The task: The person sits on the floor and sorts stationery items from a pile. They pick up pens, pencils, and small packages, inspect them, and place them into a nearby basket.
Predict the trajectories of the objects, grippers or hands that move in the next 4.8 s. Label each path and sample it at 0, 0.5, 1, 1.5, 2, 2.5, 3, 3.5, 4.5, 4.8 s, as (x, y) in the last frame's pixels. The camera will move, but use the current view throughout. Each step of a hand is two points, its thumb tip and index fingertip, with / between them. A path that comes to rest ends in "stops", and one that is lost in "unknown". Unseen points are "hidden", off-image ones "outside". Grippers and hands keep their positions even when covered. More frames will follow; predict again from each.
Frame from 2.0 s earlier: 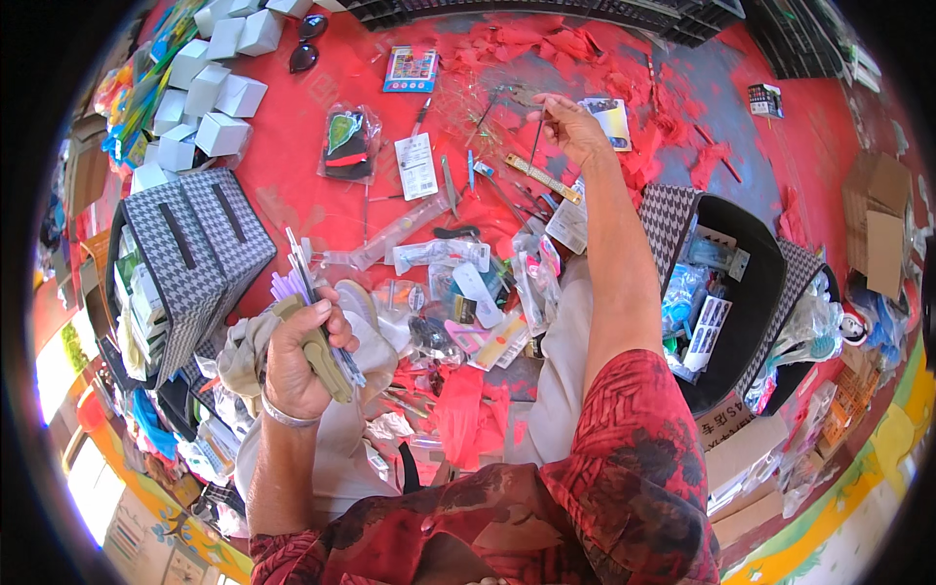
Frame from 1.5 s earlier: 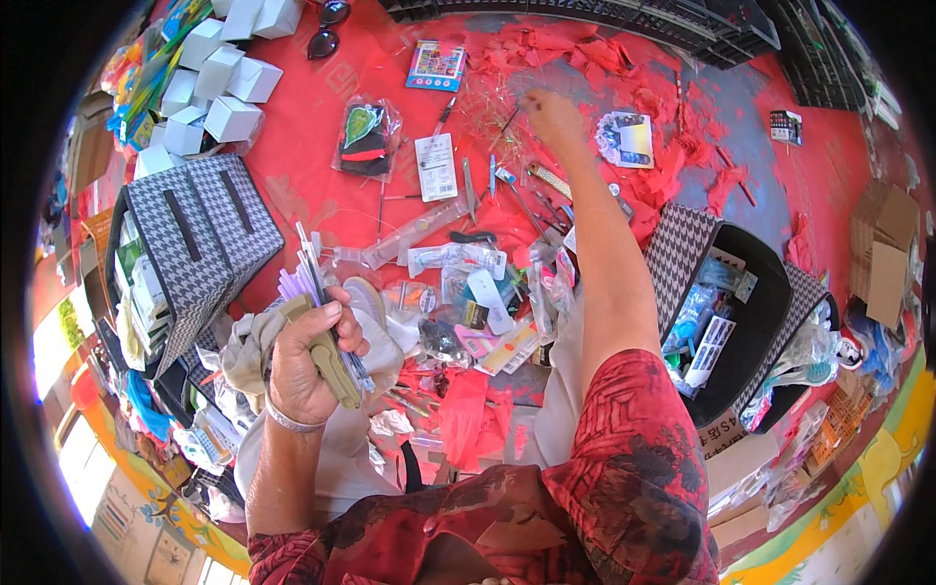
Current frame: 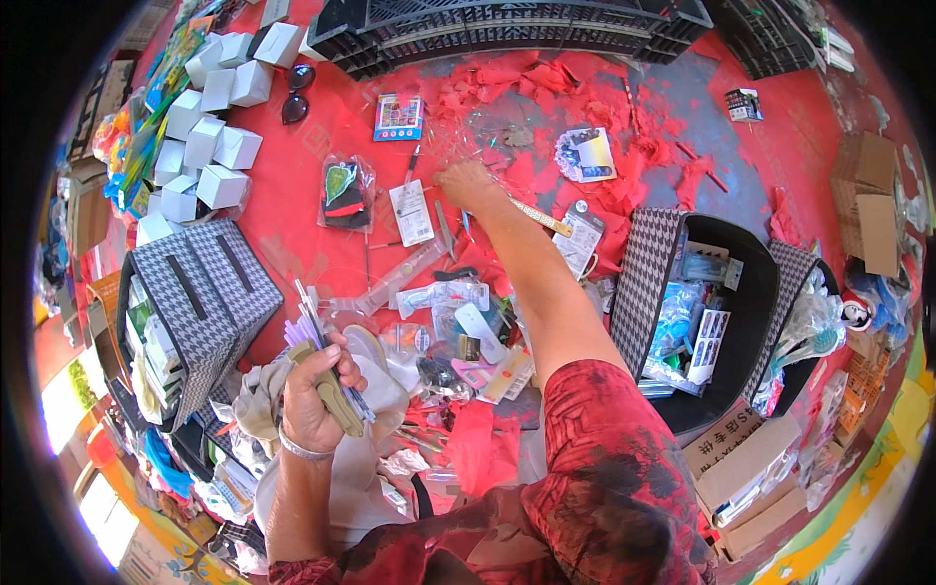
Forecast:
olive green utility knife: (332, 395) (332, 394) (351, 427) (356, 426) (365, 406) (365, 420) (368, 417) (386, 429) (347, 427) (351, 425)
bunch of purple pens: (300, 333) (299, 333) (312, 373) (316, 373) (310, 367) (309, 368) (318, 363) (362, 370) (306, 377) (310, 376)
bundle of black pen refills: (329, 348) (329, 348) (346, 387) (351, 387) (350, 369) (336, 352) (338, 343) (399, 380) (345, 394) (347, 391)
thin black pen refill: hidden (605, 125) (548, 175) (543, 177) (430, 240) hidden hidden hidden hidden hidden
flat gold strip: (541, 218) (541, 218) (541, 218) (541, 218) (541, 218) (541, 218) (541, 218) (541, 218) (541, 218) (534, 200)
left hand: (331, 349)/(339, 339) (333, 348)/(340, 338) (350, 384)/(355, 371) (356, 382)/(359, 371) (352, 371)/(362, 348) (340, 382)/(360, 365) (345, 376)/(359, 356) (409, 406)/(415, 374) (344, 391)/(345, 370) (348, 389)/(348, 369)
right hand: (450, 181)/(445, 179) (619, 79)/(604, 65) (542, 156)/(532, 145) (559, 155)/(545, 156) (489, 203)/(456, 205) (384, 443)/(351, 420) (397, 470)/(346, 409) (427, 280)/(431, 295) (550, 242)/(554, 235) (577, 197)/(573, 197)

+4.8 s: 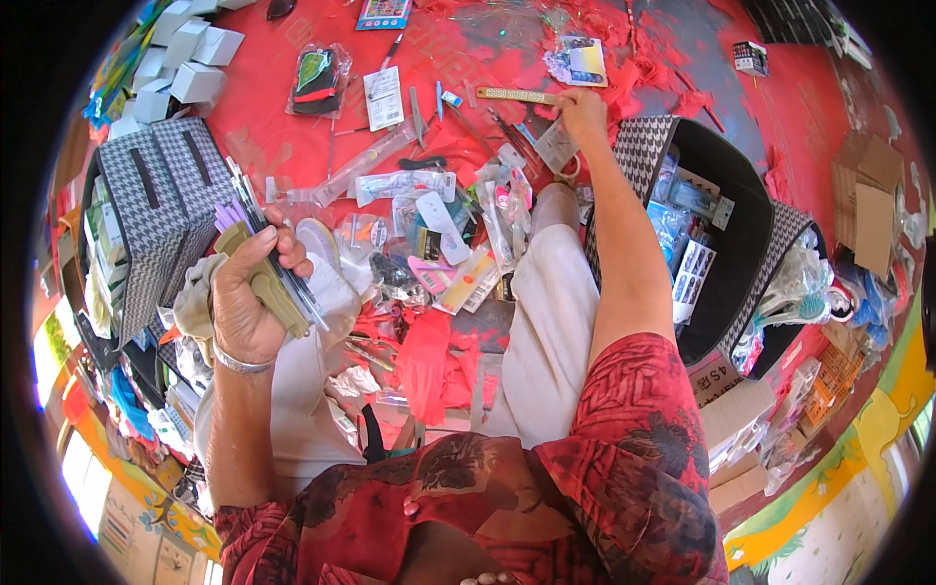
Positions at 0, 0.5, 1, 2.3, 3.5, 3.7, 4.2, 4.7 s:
olive green utility knife: (268, 285) (279, 285) (307, 294) (300, 280) (286, 285) stops
bunch of purple pens: (231, 218) (246, 216) (280, 213) (259, 216) (251, 218) stops
bundle of black pen refills: (269, 241) (282, 241) (324, 246) (307, 239) (297, 256) stops
thin black pen refill: hidden (490, 126) (301, 200) hidden hidden hidden hidden hidden
yellow carded blister pack: (557, 143) (551, 160) (551, 160) (551, 160) (564, 158) (562, 147) (573, 82) (508, 75)
left hand: (269, 235)/(276, 216) (286, 234)/(290, 215) (324, 254)/(338, 218) (304, 230)/(311, 213) (286, 226)/(297, 225) stops
right hand: (563, 101)/(559, 103) (503, 59)/(497, 62) (295, 159)/(304, 155) (418, 144)/(423, 150) (571, 154)/(577, 153) (560, 152)/(570, 146) (582, 89)/(576, 88) (559, 156)/(558, 153)

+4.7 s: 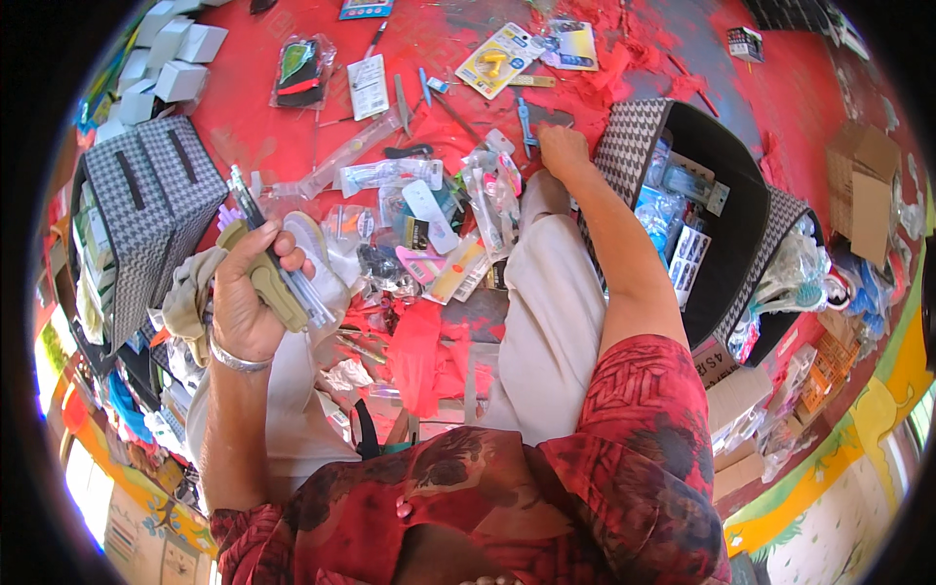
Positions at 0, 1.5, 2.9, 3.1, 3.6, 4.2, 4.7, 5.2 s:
olive green utility knife: (268, 281) (258, 282) (263, 277) (265, 280) (278, 277) (273, 284) (277, 273) (264, 262)
bunch of purple pens: (230, 218) (213, 224) (211, 234) (210, 233) (235, 215) (236, 212) (235, 204) (240, 216)
bundle of black pen refills: (276, 249) (260, 248) (263, 241) (262, 242) (284, 242) (286, 238) (282, 212) (343, 143)
clear pen refill: hidden (502, 89) (298, 236) hidden hidden hidden hidden hidden
left hand: (271, 224)/(276, 225) (257, 225)/(259, 233) (256, 231)/(270, 211) (258, 228)/(266, 212) (284, 228)/(296, 214) (282, 239)/(295, 211) (286, 236)/(290, 199) (260, 217)/(275, 189)
right hand: (549, 142)/(548, 139) (504, 113)/(506, 123) (306, 261)/(331, 277) (316, 185)/(335, 224) (262, 189)/(305, 220) (254, 170)/(268, 211) (263, 199)/(272, 212) (331, 87)/(313, 116)

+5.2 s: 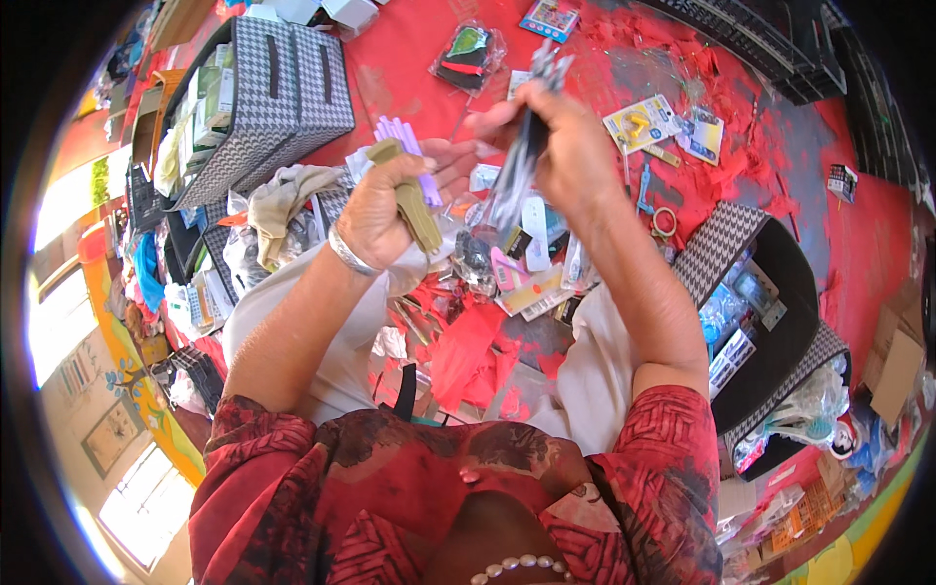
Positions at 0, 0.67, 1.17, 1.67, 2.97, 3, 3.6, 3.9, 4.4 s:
olive green utility knife: (409, 199) (379, 149) (313, 72) (322, 89) (356, 119) (362, 117) (423, 225) (439, 233) (465, 245)
bunch of purple pens: (407, 149) (329, 99) hidden hidden hidden hidden hidden hidden hidden
bundle of black pen refills: (526, 139) (511, 66) (277, 374) (230, 368) hidden hidden (542, 449) (604, 436) (592, 402)
bagged black item with yellow logo: hidden hidden hidden hidden hidden hidden (472, 273) (472, 273) (485, 260)
left hand: (429, 159)/(447, 144) (372, 95)/(374, 109) (269, 56)/(276, 61) (297, 55)/(298, 64) (345, 85)/(345, 94) (342, 88)/(343, 97) (426, 194)/(422, 200) (457, 230)/(451, 232) (478, 229)/(476, 227)
right hand: (536, 89)/(512, 104) (463, 97)/(474, 116) (287, 383)/(260, 363) (270, 403)/(252, 368) (281, 417)/(277, 401) (283, 415)/(280, 398) (549, 368)/(528, 375) (565, 376)/(542, 381) (557, 346)/(539, 355)

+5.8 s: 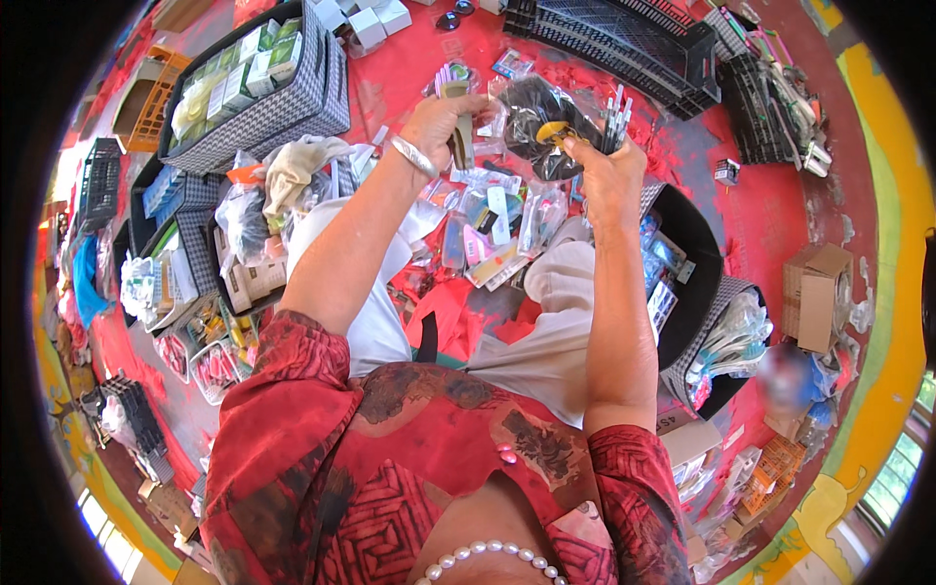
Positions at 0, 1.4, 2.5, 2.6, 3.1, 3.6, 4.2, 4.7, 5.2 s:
olive green utility knife: (461, 129) (440, 117) (418, 108) (431, 114) (436, 109) (450, 125) (458, 126) (456, 129) (438, 121)
bunch of purple pens: (450, 78) (430, 60) hidden hidden (408, 64) (449, 66) (452, 77) (451, 74) hidden
bundle of black pen refills: (614, 129) (603, 136) (620, 108) (615, 110) (594, 136) (594, 123) (642, 147) (693, 176) (735, 205)
bagged black item with yellow logo: (548, 127) (533, 110) (633, 141) (624, 125) (502, 91) (524, 131) (569, 110) (541, 100) (732, 193)
left hand: (482, 99)/(484, 99) (468, 96)/(462, 80) (446, 66)/(444, 68) (452, 80)/(458, 82) (461, 86)/(451, 73) (484, 110)/(482, 97) (491, 118)/(485, 107) (488, 125)/(485, 114) (468, 100)/(461, 90)
right hand: (569, 142)/(579, 131) (557, 137)/(570, 140) (581, 106)/(584, 112) (576, 112)/(577, 117) (561, 118)/(564, 123) (555, 119)/(557, 127) (617, 115)/(620, 122) (590, 116)/(591, 120) (714, 178)/(713, 184)

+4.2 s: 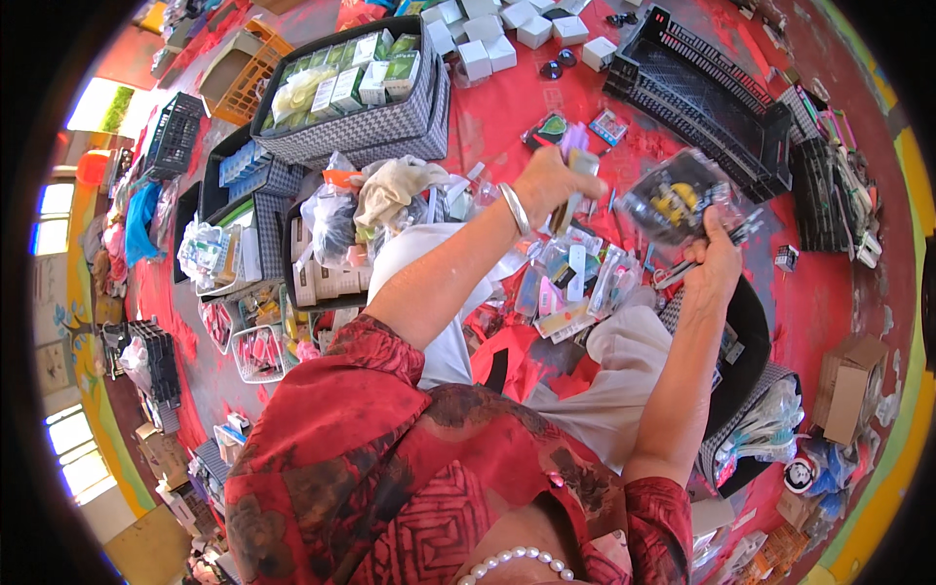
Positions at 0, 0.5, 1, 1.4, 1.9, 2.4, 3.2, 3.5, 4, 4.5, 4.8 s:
olive green utility knife: (573, 190) (572, 194) (552, 179) (554, 192) (539, 194) (578, 208) (571, 191) (591, 196) (617, 186) (614, 192) (610, 186)
bunch of purple pens: (575, 142) (577, 140) hidden hidden hidden (606, 161) (569, 142) (577, 186) (576, 159) (582, 147) (575, 142)
bundle of black pen refills: (727, 240) (764, 272) (794, 302) (685, 462) (713, 513) (753, 321) (665, 189) (626, 189) (654, 200) stops
bagged black item with yellow logo: (677, 200) (654, 186) (771, 246) (696, 434) hidden hidden hidden hidden hidden hidden hidden
left hand: (605, 190)/(600, 178) (603, 197)/(599, 185) (583, 166)/(576, 154) (585, 180)/(585, 175) (567, 183)/(565, 179) (610, 189)/(608, 186) (590, 145)/(590, 166) (583, 134)/(604, 164) (590, 154)/(598, 165) (608, 164)/(614, 164) (608, 172)/(599, 163)
right hand: (711, 207)/(712, 213) (688, 204)/(688, 207) (781, 276)/(779, 281) (705, 449)/(702, 455) (734, 506)/(729, 506) (790, 294)/(778, 289) (632, 181)/(624, 198) (584, 200)/(601, 198) (630, 189)/(620, 192) (630, 199)/(623, 200) (617, 199)/(609, 196)

